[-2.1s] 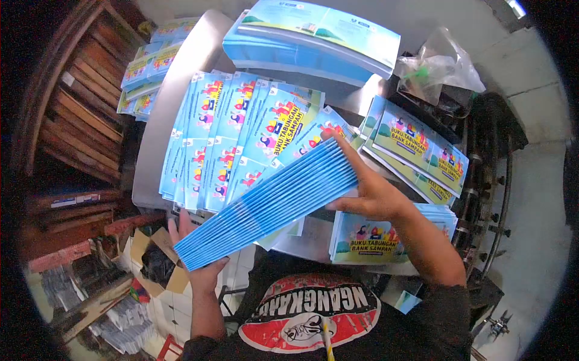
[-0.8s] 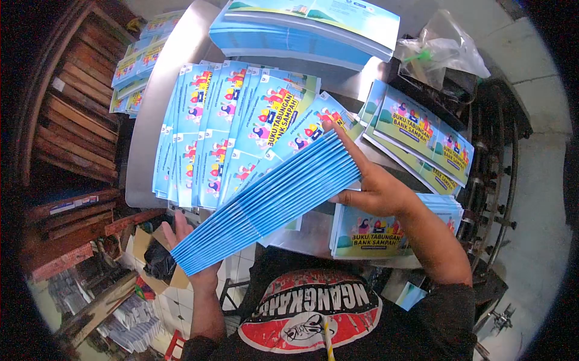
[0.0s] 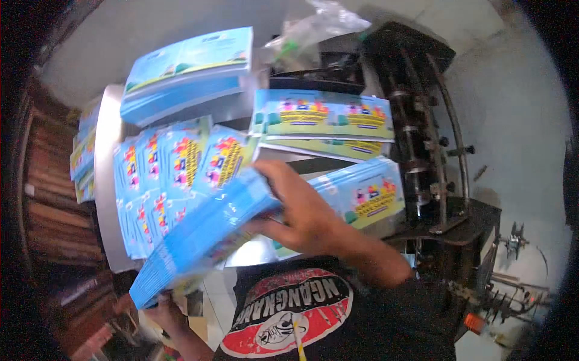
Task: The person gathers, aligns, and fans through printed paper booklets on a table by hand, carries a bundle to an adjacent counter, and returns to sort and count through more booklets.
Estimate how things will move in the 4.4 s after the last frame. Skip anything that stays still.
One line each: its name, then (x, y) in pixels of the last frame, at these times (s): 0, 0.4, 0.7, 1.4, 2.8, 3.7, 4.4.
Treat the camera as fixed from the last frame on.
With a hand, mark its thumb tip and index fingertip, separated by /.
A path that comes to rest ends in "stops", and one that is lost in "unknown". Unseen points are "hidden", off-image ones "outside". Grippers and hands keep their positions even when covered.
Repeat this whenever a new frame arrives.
thick stack of blue booklets: (206, 230) (337, 211) (338, 215) (322, 227) (322, 226) (320, 217) (310, 213)
left hand: (166, 289)/(151, 279) (290, 234)/(255, 211) (292, 233)/(274, 206) (259, 248)/(235, 198) (251, 227)/(229, 199) (236, 232)/(222, 211) (262, 240)/(237, 201)
right hand: (259, 224)/(261, 160) (388, 190)/(400, 163) (385, 196)/(385, 171) (368, 259)/(399, 211) (360, 272)/(392, 209) (392, 244)/(394, 235) (400, 250)/(402, 239)

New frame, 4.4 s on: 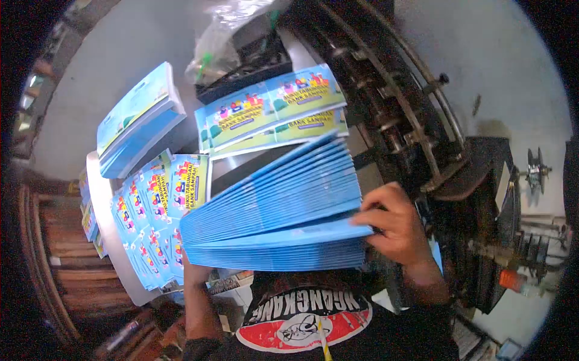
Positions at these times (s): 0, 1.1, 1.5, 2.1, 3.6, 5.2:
thick stack of blue booklets: (271, 209) (278, 209) (276, 205) (280, 220) (280, 218) (262, 233)
single blue and green booklet: (280, 236) (275, 129) stops
left hand: (227, 247)/(198, 218) (214, 238)/(196, 219) (216, 234)/(195, 216) (220, 234)/(185, 213) (214, 249)/(194, 232) (209, 243)/(193, 230)
right hand: (369, 227)/(366, 215) (377, 208)/(346, 154) (340, 235)/(351, 160) (332, 246)/(349, 172) (333, 237)/(354, 167) (318, 189)/(312, 170)

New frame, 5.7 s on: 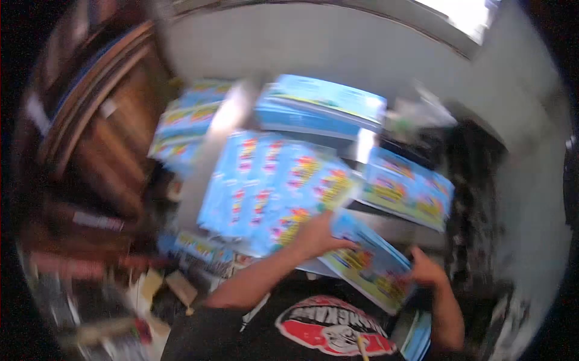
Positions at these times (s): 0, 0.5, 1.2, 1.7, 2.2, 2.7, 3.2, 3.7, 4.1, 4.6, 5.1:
thick stack of blue booklets: (369, 262) (382, 235) (379, 253) (383, 252) (385, 249) (381, 250) (382, 249) stops
left hand: (352, 248)/(332, 221) (345, 240)/(354, 181) (363, 252)/(394, 235) (366, 250)/(394, 235) unknown
right hand: (397, 283)/(409, 256) (390, 288)/(414, 266) (398, 288)/(395, 260) (407, 282)/(396, 257) (408, 280)/(408, 243) (403, 279)/(402, 254) (402, 281)/(404, 252) (402, 273)/(399, 256) (397, 281)/(400, 253) stops

